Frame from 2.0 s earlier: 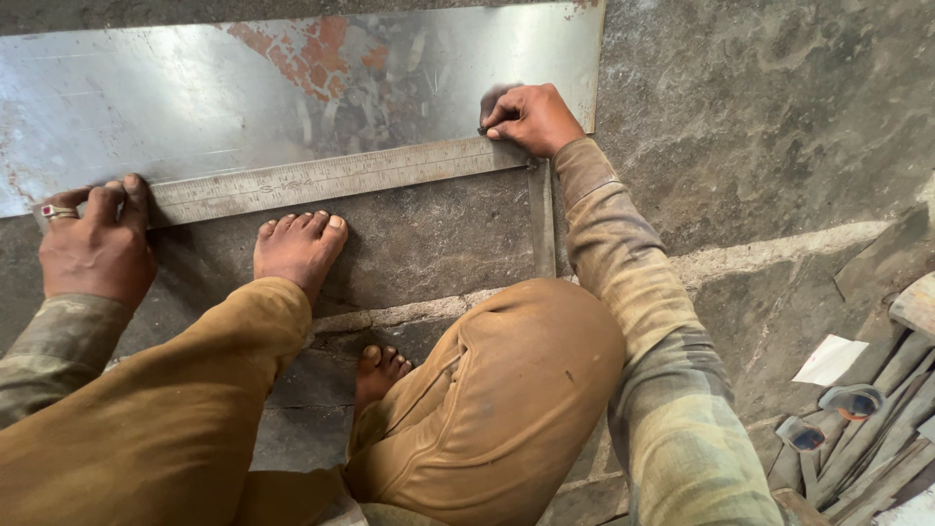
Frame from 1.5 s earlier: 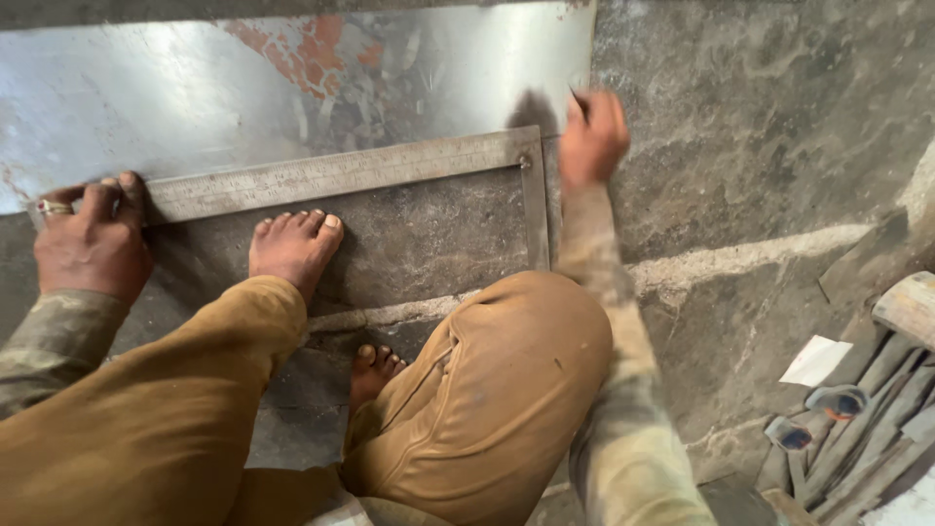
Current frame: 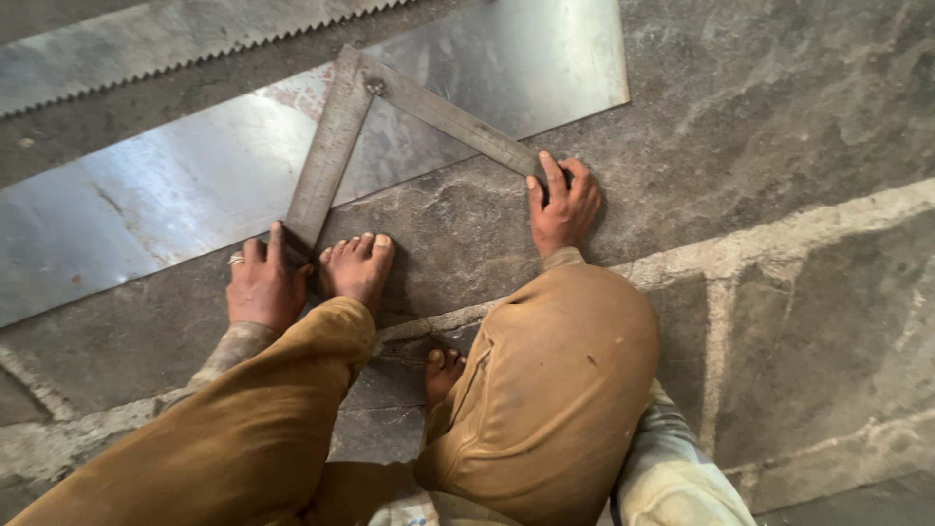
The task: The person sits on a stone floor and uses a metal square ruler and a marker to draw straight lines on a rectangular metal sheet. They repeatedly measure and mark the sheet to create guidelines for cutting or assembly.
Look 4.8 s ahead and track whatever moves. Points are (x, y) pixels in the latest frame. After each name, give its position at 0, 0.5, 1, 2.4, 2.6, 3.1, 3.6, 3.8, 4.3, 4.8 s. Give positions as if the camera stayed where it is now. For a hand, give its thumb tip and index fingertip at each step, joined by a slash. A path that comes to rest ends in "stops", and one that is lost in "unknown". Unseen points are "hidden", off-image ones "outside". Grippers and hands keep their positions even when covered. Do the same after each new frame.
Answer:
L-shaped metal square ruler: (317, 178) (315, 178) (316, 176) (321, 175) (323, 172) (322, 173) (317, 215) (313, 215) (314, 219) (312, 182)
small dark marker: hidden hidden hidden (541, 123) (474, 97) (551, 152) hidden hidden hidden (512, 120)
left hand: (385, 244)/(373, 237) (381, 241)/(370, 237) (379, 241)/(368, 237) (409, 163)/(440, 126) (429, 158)/(442, 120) (425, 151)/(436, 124) (377, 103)/(396, 77) (375, 104)/(388, 79) (372, 101)/(385, 80) (413, 158)/(431, 126)
right hand: (530, 179)/(545, 155) (528, 180)/(543, 156) (525, 181)/(542, 157) (552, 145)/(547, 117) (481, 108)/(472, 93) (564, 159)/(558, 151) (523, 194)/(535, 166) (519, 196)/(530, 168) (523, 194)/(531, 169) (528, 140)/(514, 112)

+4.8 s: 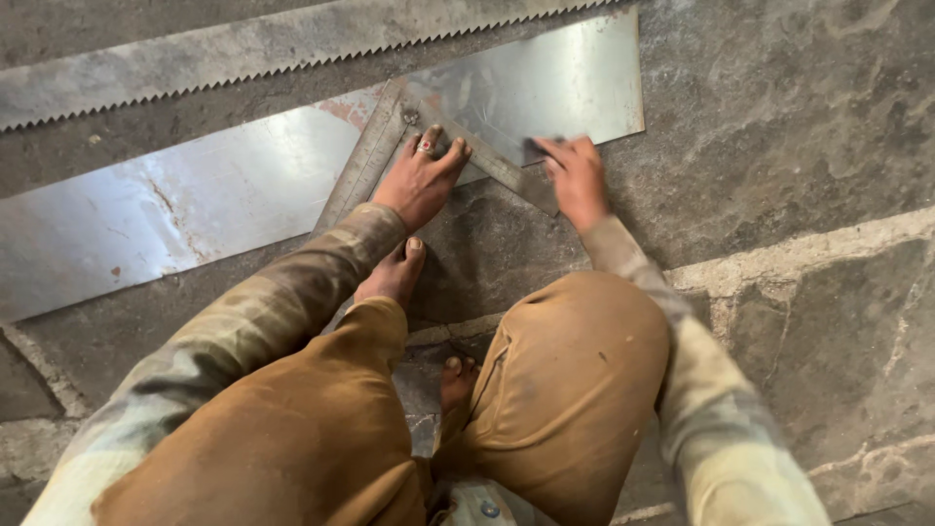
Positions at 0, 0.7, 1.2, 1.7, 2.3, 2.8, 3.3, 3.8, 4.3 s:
L-shaped metal square ruler: (351, 190) (365, 175) (329, 158) outside outside outside outside (257, 157) (273, 144)
long shiny metal sheet: (285, 175) (285, 175) (285, 175) (285, 175) (292, 159) (322, 131) (334, 166) (323, 161) (323, 161)
left hand: (445, 173)/(464, 145) (383, 202)/(381, 157) (323, 230)/(298, 179) outside (106, 232)/(113, 230) (378, 260)/(377, 239) (85, 207)/(117, 215) (93, 169)/(101, 172) (368, 257)/(359, 227)
right hand: (548, 163)/(537, 138) (546, 186)/(542, 161) (543, 94)/(521, 75) (234, 142)/(185, 42) (481, 80)/(470, 10) (516, 58)/outside (497, 94)/(481, 33) (458, 158)/(421, 114) (503, 157)/(483, 114)

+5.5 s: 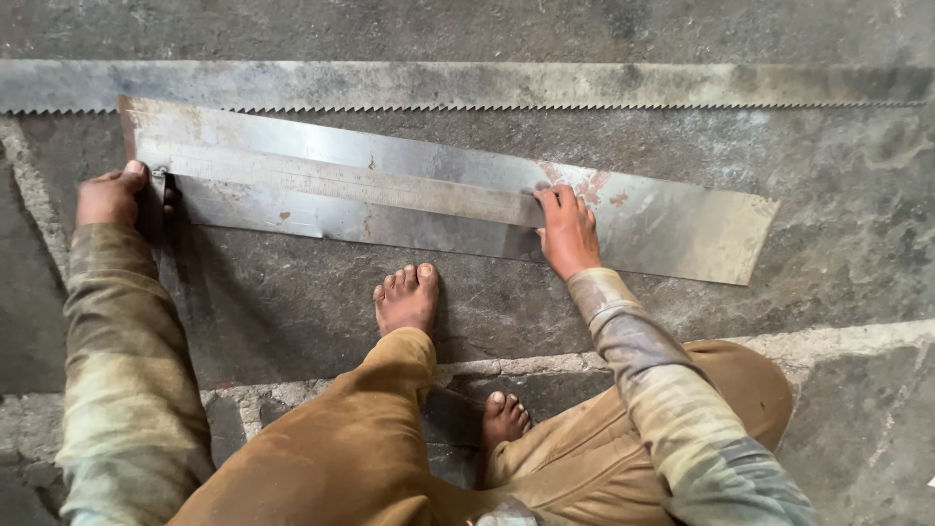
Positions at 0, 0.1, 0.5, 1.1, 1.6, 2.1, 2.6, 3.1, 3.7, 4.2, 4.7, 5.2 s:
L-shaped metal square ruler: (329, 180) (330, 181) (331, 182) (326, 181) (318, 179) (319, 180) (320, 180) (319, 178) (458, 202) (452, 201) stops
small dark marker: hidden hidden (547, 176) (539, 180) (483, 182) (484, 182) (479, 182) (559, 121) hidden hidden hidden hidden
right hand: (539, 232)/(537, 193) (538, 231)/(536, 191) (560, 197)/(555, 176) (546, 193)/(538, 178) (490, 188)/(490, 176) (492, 188)/(493, 178) (487, 187)/(487, 177) (536, 132)/(534, 135) (583, 241)/(567, 201) (575, 236)/(561, 200) (582, 223)/(566, 197) (576, 220)/(573, 187)

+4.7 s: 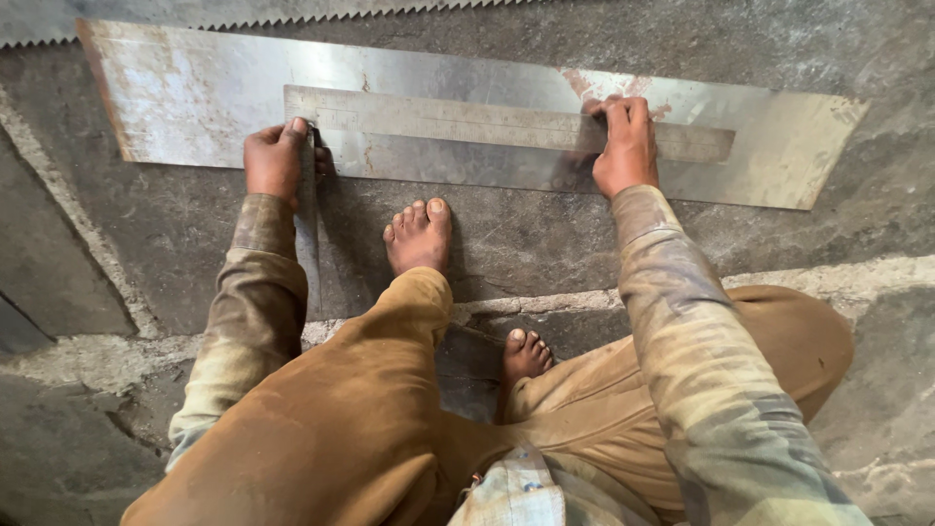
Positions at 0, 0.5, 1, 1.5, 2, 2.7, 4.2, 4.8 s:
L-shaped metal square ruler: (465, 123) (462, 123) (443, 121) (441, 122) (444, 121) (469, 118) (470, 116) (461, 146)
small dark marker: hidden hidden (588, 102) (577, 107) (574, 108) (611, 35) (523, 83) (549, 102)
right hand: (617, 142)/(599, 111) (610, 140)/(608, 99) (597, 109)/(598, 98) (586, 112)/(583, 99) (583, 113)/(581, 99) (612, 38)/(621, 34) (542, 90)/(536, 73) (551, 121)/(557, 90)

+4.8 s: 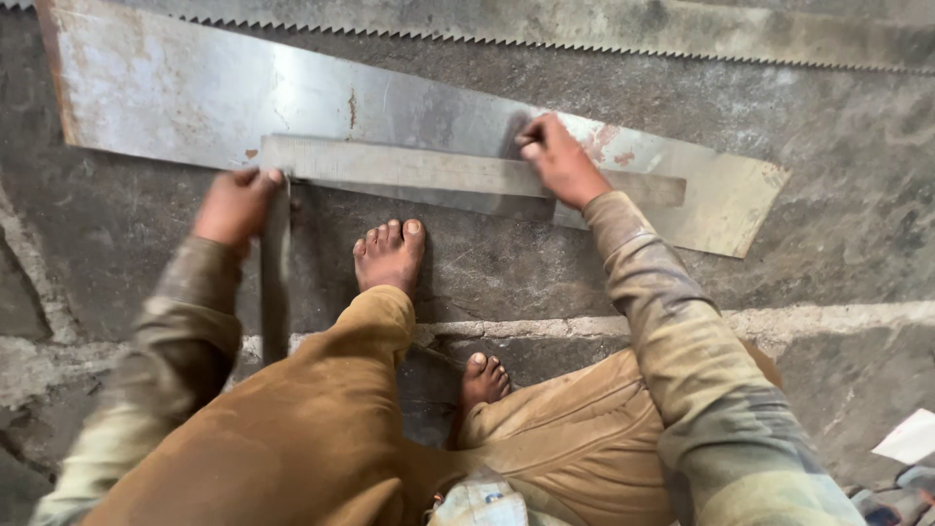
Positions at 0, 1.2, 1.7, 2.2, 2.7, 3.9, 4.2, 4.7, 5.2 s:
L-shaped metal square ruler: (435, 171) (332, 43) (348, 67) (350, 88) (402, 221) (396, 229) (399, 228) (398, 230) (397, 240)
small dark marker: (522, 139) (712, 107) (712, 125) (717, 78) hidden hidden hidden hidden (420, 53)
left hand: (411, 242)/(408, 225) (338, 186)/(283, 164) (349, 201)/(295, 168) (354, 199)/(308, 165) (410, 301)/(373, 286) (476, 112)/(480, 76) (485, 87)/(485, 71) (482, 89)/(485, 67) (461, 169)/(438, 138)
right hand: (523, 157)/(530, 129) (697, 117)/(717, 94) (699, 137)/(716, 113) (699, 91)/(718, 67) (629, 125)/(648, 68) (605, 129)/(611, 98) (605, 125)/(610, 96) (603, 129)/(609, 96) (443, 51)/(426, 57)

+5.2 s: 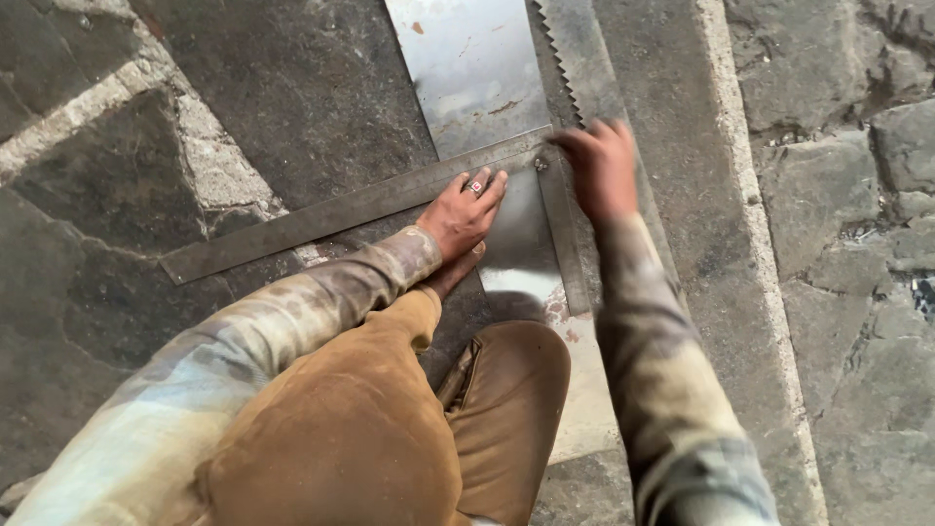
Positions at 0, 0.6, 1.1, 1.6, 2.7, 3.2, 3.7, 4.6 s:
L-shaped metal square ruler: (387, 197) (382, 188) (425, 213) (424, 240) (407, 244) (409, 240) (406, 242) (395, 263)
small dark marker: (555, 139) (630, 238) hidden hidden hidden hidden hidden (511, 210)
left hand: (482, 219)/(496, 186) (482, 186)/(488, 167) (401, 241)/(409, 198) (414, 267)/(411, 238) (567, 257)/(580, 244) (565, 254)/(581, 240) (570, 254)/(576, 246) (498, 276)/(497, 255)
right hand: (566, 157)/(555, 145) (634, 251)/(628, 233) (570, 315)/(590, 300) (574, 336)/(593, 325) (574, 339)/(594, 333) (574, 338)/(593, 333) (577, 339)/(596, 333) (534, 199)/(518, 201)

